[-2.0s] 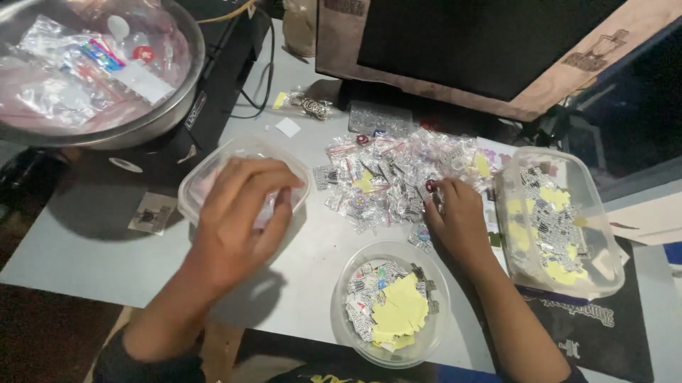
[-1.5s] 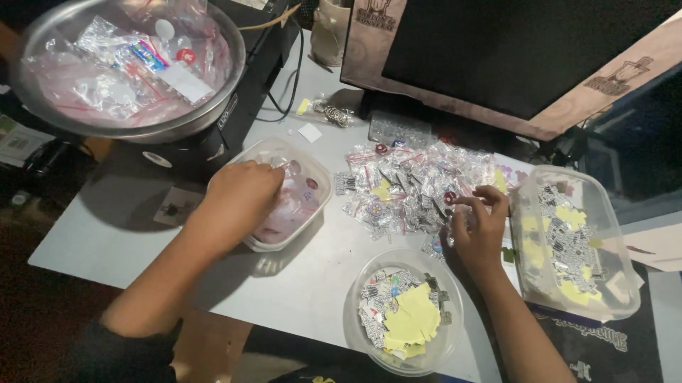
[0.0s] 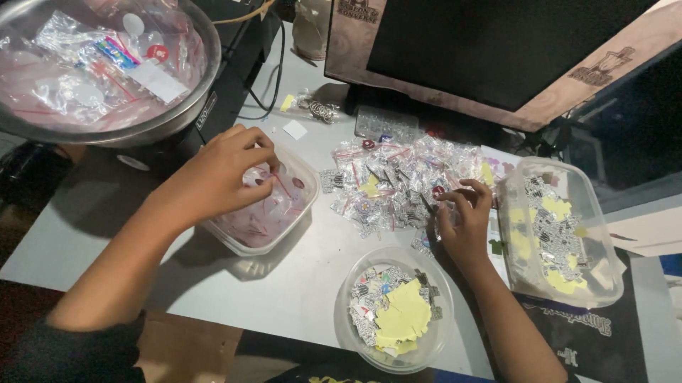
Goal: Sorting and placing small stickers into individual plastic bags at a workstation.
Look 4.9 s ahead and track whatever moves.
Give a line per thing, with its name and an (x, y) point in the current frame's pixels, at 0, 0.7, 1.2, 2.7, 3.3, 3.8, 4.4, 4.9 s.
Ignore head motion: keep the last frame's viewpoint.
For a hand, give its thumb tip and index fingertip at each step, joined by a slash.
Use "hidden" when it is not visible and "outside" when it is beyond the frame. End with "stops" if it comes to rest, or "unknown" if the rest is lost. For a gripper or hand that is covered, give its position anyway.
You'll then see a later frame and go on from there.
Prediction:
small clear zip bag with red round sticker: hidden (246, 179) (267, 175) (403, 227) (406, 232) (413, 226) (411, 218) (410, 219)
left hand: (272, 181)/(274, 173) (268, 182)/(271, 176) (283, 172)/(285, 167) (413, 225)/(413, 222) (413, 230)/(407, 234) (421, 233)/(418, 224) (410, 211)/(406, 209) (411, 212)/(405, 210)
right hand: (443, 203)/(441, 201) (443, 203)/(441, 201) (445, 203)/(442, 201) (413, 230)/(417, 227) (415, 231)/(418, 230) (426, 224)/(429, 218) (433, 216)/(434, 207) (429, 218)/(427, 212)

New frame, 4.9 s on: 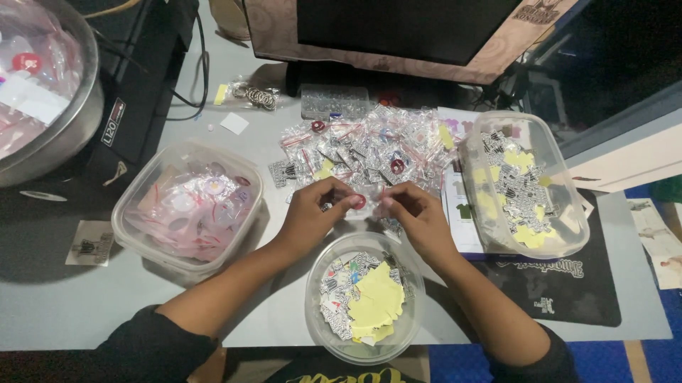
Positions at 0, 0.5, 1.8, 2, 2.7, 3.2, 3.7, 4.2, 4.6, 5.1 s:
small clear zip bag with red round sticker: (361, 205) (359, 203) (343, 199) (344, 202) (340, 200) (342, 202) (345, 203) (347, 204) stops
black-and-white patterned sticker: hidden hidden hidden hidden (365, 273) (386, 200) (380, 197) (377, 202) (379, 205) (373, 209)
left hand: (360, 199)/(355, 197) (357, 198)/(353, 194) (363, 212)/(361, 179) (364, 214)/(362, 188) (361, 210)/(357, 180) (362, 217)/(360, 184) stops
right hand: (381, 201)/(379, 195) (382, 204)/(381, 199) (363, 277)/(357, 268) (375, 309)/(363, 296) (363, 271)/(364, 268) (390, 206)/(398, 191) (386, 203)/(400, 169) (369, 215)/(381, 193) (375, 216)/(376, 195) (374, 214)/(376, 207)

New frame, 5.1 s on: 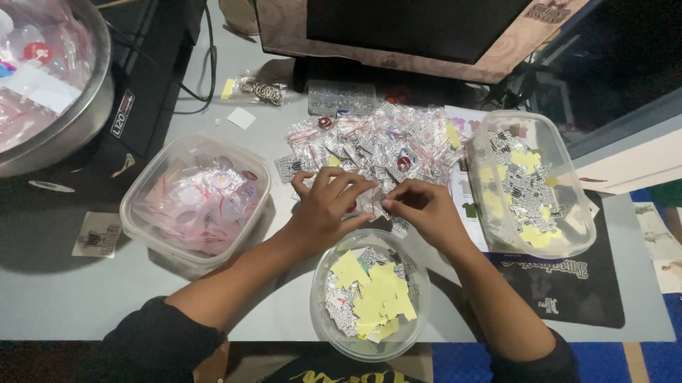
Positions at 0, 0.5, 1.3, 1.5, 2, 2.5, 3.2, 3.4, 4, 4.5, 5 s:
small clear zip bag with red round sticker: (359, 203) (364, 208) (365, 210) (365, 207) (360, 202) (343, 190) (357, 200) (362, 209) (368, 213) stops
black-and-white patterned sticker: hidden hidden hidden hidden hidden hidden (397, 194) (389, 199) (383, 209) hidden hidden
left hand: (369, 215)/(372, 184) (375, 221)/(377, 191) (375, 223)/(378, 194) (375, 221)/(377, 191) (374, 214)/(373, 182) (364, 197)/(361, 170) (376, 216)/(376, 183) (378, 223)/(381, 191) (381, 226)/(387, 191) (378, 224)/(387, 189) (379, 227)/(386, 199)
right hand: (383, 210)/(385, 203) (373, 206)/(375, 195) (372, 211)/(362, 205) (371, 213)/(367, 204) (379, 199)/(372, 190) (353, 282)/(362, 282) (403, 199)/(409, 191) (387, 208)/(395, 200) (372, 211)/(370, 191) (369, 210)/(374, 198) (367, 214)/(376, 207)

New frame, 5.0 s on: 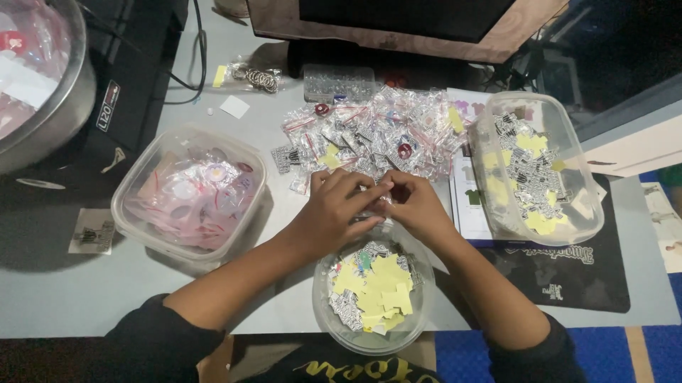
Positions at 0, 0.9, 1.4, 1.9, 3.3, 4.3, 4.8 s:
small clear zip bag with red round sticker: (369, 206) (344, 177) (344, 178) (346, 183) (362, 198) stops
left hand: (380, 218)/(386, 189) (362, 190)/(357, 152) (365, 189)/(360, 153) (368, 195)/(362, 159) (374, 208)/(380, 178) stops
right hand: (367, 205)/(376, 197) (379, 256)/(372, 244) (359, 281)/(361, 273) (358, 294)/(358, 285) (381, 200)/(389, 194) (381, 197)/(389, 192) (375, 196)/(383, 188)

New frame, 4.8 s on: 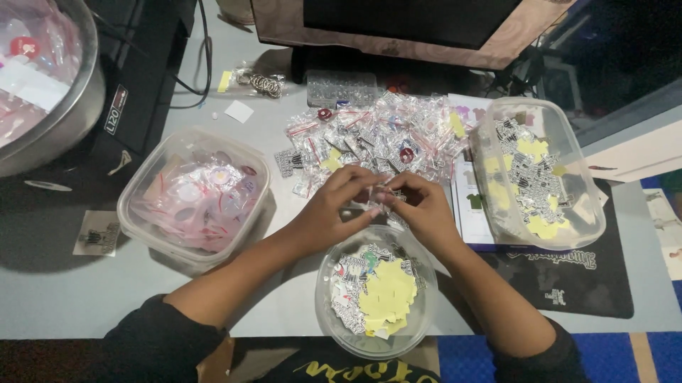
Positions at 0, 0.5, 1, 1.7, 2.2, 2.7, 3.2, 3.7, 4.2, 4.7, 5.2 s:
small clear zip bag with red round sticker: (368, 201) (361, 190) (367, 198) (368, 200) (371, 197) (392, 172) (413, 142) stops
small clear zip bag with white round sticker: hidden hidden hidden hidden hidden hidden hidden hidden (201, 168) (349, 193) (355, 200)
left hand: (378, 215)/(386, 183) (361, 194)/(363, 170) (368, 199)/(372, 184) (367, 191)/(372, 176) (373, 199)/(370, 174) (360, 185)/(359, 161) (355, 232)/(374, 225) (235, 178)/(241, 158) (204, 164)/(209, 156) (338, 187)/(344, 171) (325, 192)/(340, 183)
right hand: (377, 200)/(385, 192) (376, 203)/(382, 193) (377, 210)/(386, 203) (379, 203)/(386, 197) (389, 182)/(386, 184) (413, 168)/(414, 160) (429, 163)/(461, 128) (403, 180)/(427, 153) (402, 178)/(416, 156) (371, 231)/(360, 170) (379, 212)/(377, 194)

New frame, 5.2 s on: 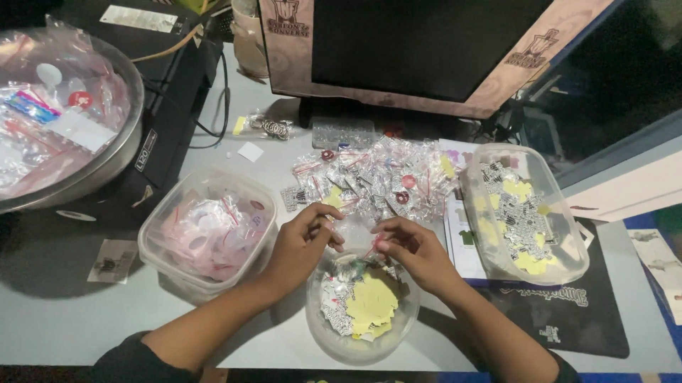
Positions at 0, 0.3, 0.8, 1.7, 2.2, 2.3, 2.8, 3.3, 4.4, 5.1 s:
small clear zip bag with white round sticker: (355, 234) (351, 238) (354, 252) (359, 254) (359, 255) (359, 256) (362, 259) (354, 258) (331, 239) (335, 232)
left hand: (328, 227)/(341, 218) (334, 235)/(329, 206) (368, 278)/(366, 242) (356, 262)/(362, 246) (354, 266)/(367, 227) (356, 268)/(368, 227) (355, 269)/(370, 230) (352, 265)/(365, 250) (350, 254)/(341, 229) (348, 248)/(345, 219)
right hand: (376, 246)/(374, 229) (377, 246)/(380, 223) (383, 243)/(381, 237) (371, 261)/(372, 254) (373, 263)/(367, 253) (372, 265)/(366, 254) (374, 272)/(374, 267) (395, 231)/(395, 231) (350, 229)/(348, 226) (344, 234)/(348, 217)

